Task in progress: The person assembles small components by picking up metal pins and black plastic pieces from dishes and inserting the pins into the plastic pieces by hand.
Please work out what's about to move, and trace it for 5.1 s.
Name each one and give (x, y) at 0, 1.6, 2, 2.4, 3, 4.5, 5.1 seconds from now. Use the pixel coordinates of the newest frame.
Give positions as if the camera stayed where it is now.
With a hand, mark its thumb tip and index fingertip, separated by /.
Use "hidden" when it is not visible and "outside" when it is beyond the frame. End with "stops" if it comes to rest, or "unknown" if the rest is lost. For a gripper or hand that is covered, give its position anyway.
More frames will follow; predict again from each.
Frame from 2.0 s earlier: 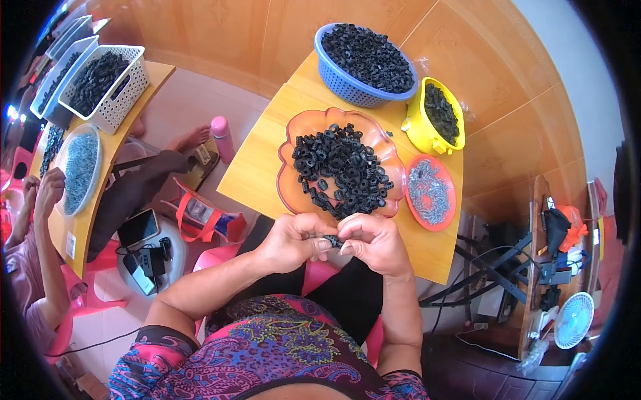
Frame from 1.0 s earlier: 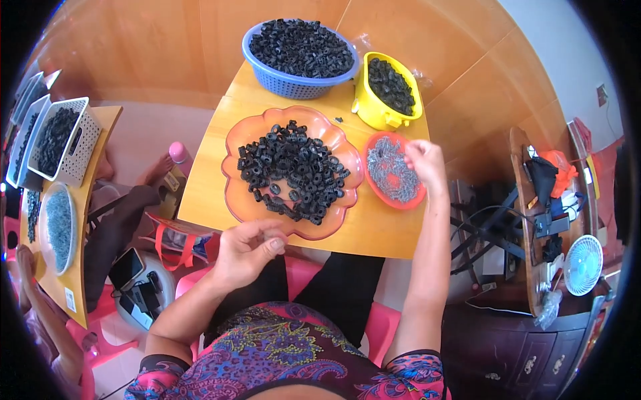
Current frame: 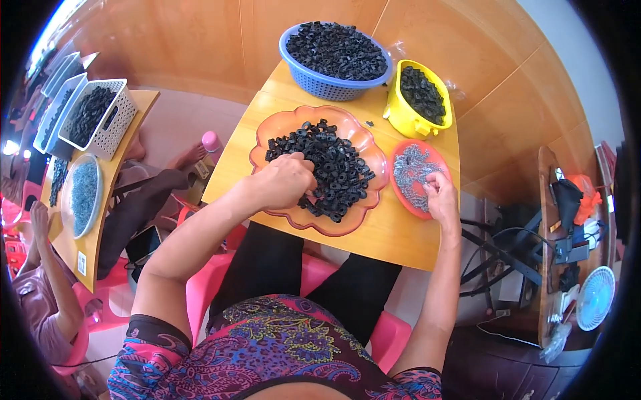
black plastic housing: hidden (300, 203) (300, 211) (331, 254) (334, 273) (312, 227) (303, 225)
small metal pin: hidden (346, 219) (309, 222) hidden hidden hidden hidden
left hand: (299, 192)/(309, 193) (294, 205)/(296, 192) (294, 213)/(296, 204) (330, 257)/(331, 248) (333, 273)/(339, 268) (307, 228)/(312, 221) (306, 232)/(308, 224)
right hand: (430, 184)/(429, 180) (358, 220)/(360, 215) (314, 222)/(315, 219) (339, 267)/(341, 259) (333, 220)/(338, 213) (326, 233)/(326, 226) (318, 236)/(318, 230)

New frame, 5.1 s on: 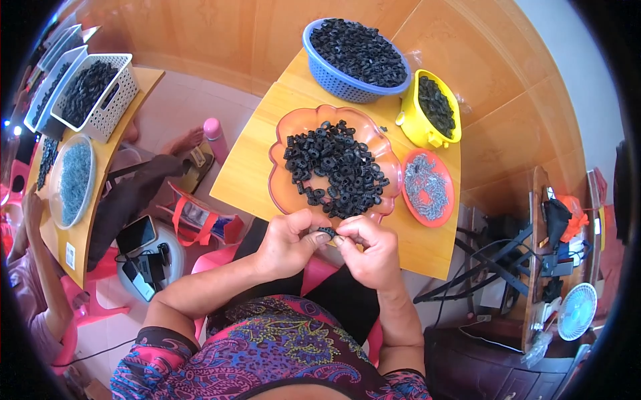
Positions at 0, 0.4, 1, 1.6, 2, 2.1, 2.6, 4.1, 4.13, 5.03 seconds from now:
black plastic housing: hidden hidden hidden hidden hidden hidden hidden (338, 216) (339, 217) (353, 262)
left hand: (326, 238)/(329, 229) (327, 244)/(330, 237) (329, 238)/(334, 215) (314, 225)/(321, 215) (321, 222)/(324, 211) (316, 202)/(318, 193) (320, 194)/(321, 187) (327, 214)/(331, 209) (329, 216)/(333, 211) (347, 255)/(358, 250)
right hand: (339, 243)/(340, 237) (335, 249)/(337, 239) (452, 124)/(448, 125) (399, 203)/(402, 192) (420, 209)/(422, 205) (420, 208)/(422, 205) (428, 206)/(429, 205) (357, 227)/(366, 221) (350, 229)/(359, 222) (354, 214)/(354, 208)

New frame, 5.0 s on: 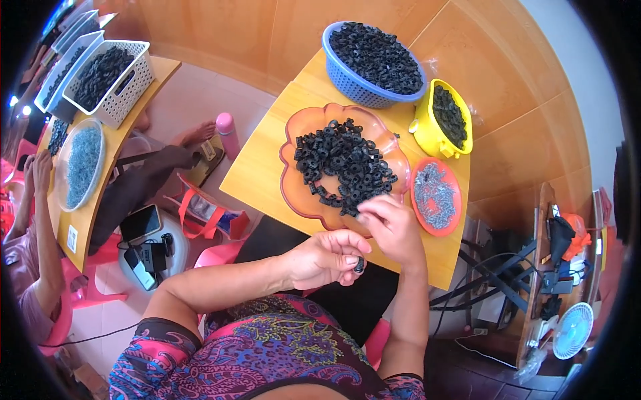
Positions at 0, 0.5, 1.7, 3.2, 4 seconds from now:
black plastic housing: (360, 265) (359, 262) (348, 240) hidden hidden
left hand: (354, 257)/(365, 253) (351, 257)/(363, 256) (347, 244)/(352, 238) (343, 238)/(347, 217) (314, 172)/(318, 162)
right hand: (363, 217)/(364, 211) (344, 200)/(339, 195) (360, 247)/(361, 245) (466, 146)/(460, 150) (432, 216)/(436, 213)

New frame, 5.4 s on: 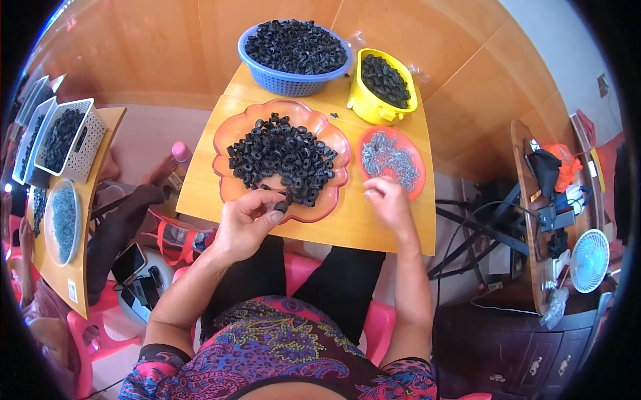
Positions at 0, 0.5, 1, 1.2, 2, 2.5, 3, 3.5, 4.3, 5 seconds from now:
small metal pin: hidden hidden hidden hidden (355, 202) (358, 206) (360, 203) (353, 207) (355, 203) (297, 220)
right hand: (369, 193)/(369, 186) (354, 200)/(355, 184) (353, 196)/(350, 191) (353, 195)/(350, 191) (360, 207)/(361, 196) (363, 209)/(364, 202) (359, 206)/(362, 197) (359, 208)/(359, 195) (359, 206)/(360, 200) (307, 221)/(308, 219)

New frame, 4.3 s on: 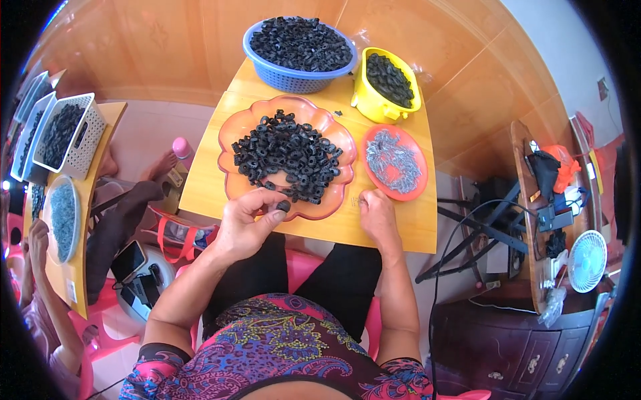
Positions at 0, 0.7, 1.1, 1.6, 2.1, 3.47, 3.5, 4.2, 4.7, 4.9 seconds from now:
black plastic housing: (283, 206) (282, 209) (289, 216) (304, 235) (303, 235) (300, 220) (300, 220) (299, 227) (309, 206) hidden
small metal pin: (359, 201) (306, 218) (297, 221) hidden hidden hidden hidden hidden hidden hidden
black plastic insert: hidden hidden hidden hidden hidden (310, 220) (309, 220) (306, 228) (312, 205) hidden
left hand: (283, 215)/(285, 202) (281, 212)/(284, 199) (288, 220)/(287, 208) (302, 235)/(308, 223) (297, 235)/(305, 228) (292, 221)/(300, 212) (293, 222)/(301, 213) (297, 230)/(302, 221) (299, 227)/(303, 209) (293, 221)/(296, 197)
right hand: (362, 204)/(364, 198) (315, 219)/(317, 217) (305, 224)/(307, 221) (311, 240)/(320, 227) (287, 169)/(286, 168) (316, 224)/(315, 215) (316, 224)/(315, 215) (308, 236)/(309, 225) (319, 213)/(317, 203) (410, 92)/(407, 91)

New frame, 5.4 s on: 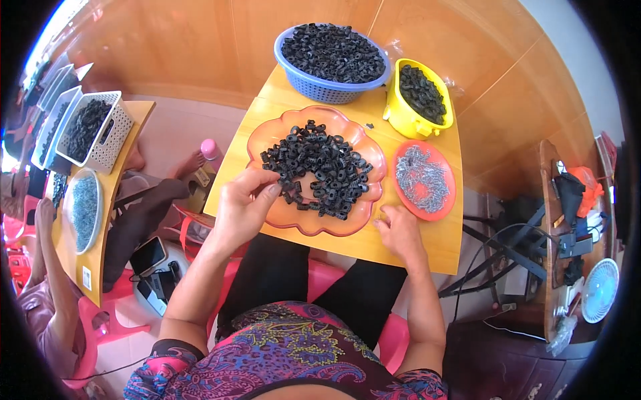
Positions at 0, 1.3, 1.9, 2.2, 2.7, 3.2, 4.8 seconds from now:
black plastic housing: hidden (327, 243) (322, 261) (323, 260) (316, 254) (313, 242) (316, 250)
small metal pin: hidden (335, 253) (324, 262) (324, 262) (318, 255) hidden hidden
black plastic insert: hidden hidden hidden hidden (325, 204) (324, 245) (320, 252)
left hand: (277, 189)/(277, 178) (319, 240)/(328, 232) (315, 259)/(322, 256) (318, 257)/(322, 255) (309, 252)/(315, 248) (303, 241)/(311, 236) (316, 252)/(319, 244)
right hand: (380, 221)/(386, 216) (345, 256)/(346, 250) (332, 270)/(339, 251) (335, 189)/(330, 181) (328, 206)/(331, 206) (327, 250)/(324, 242) (323, 255)/(321, 249)

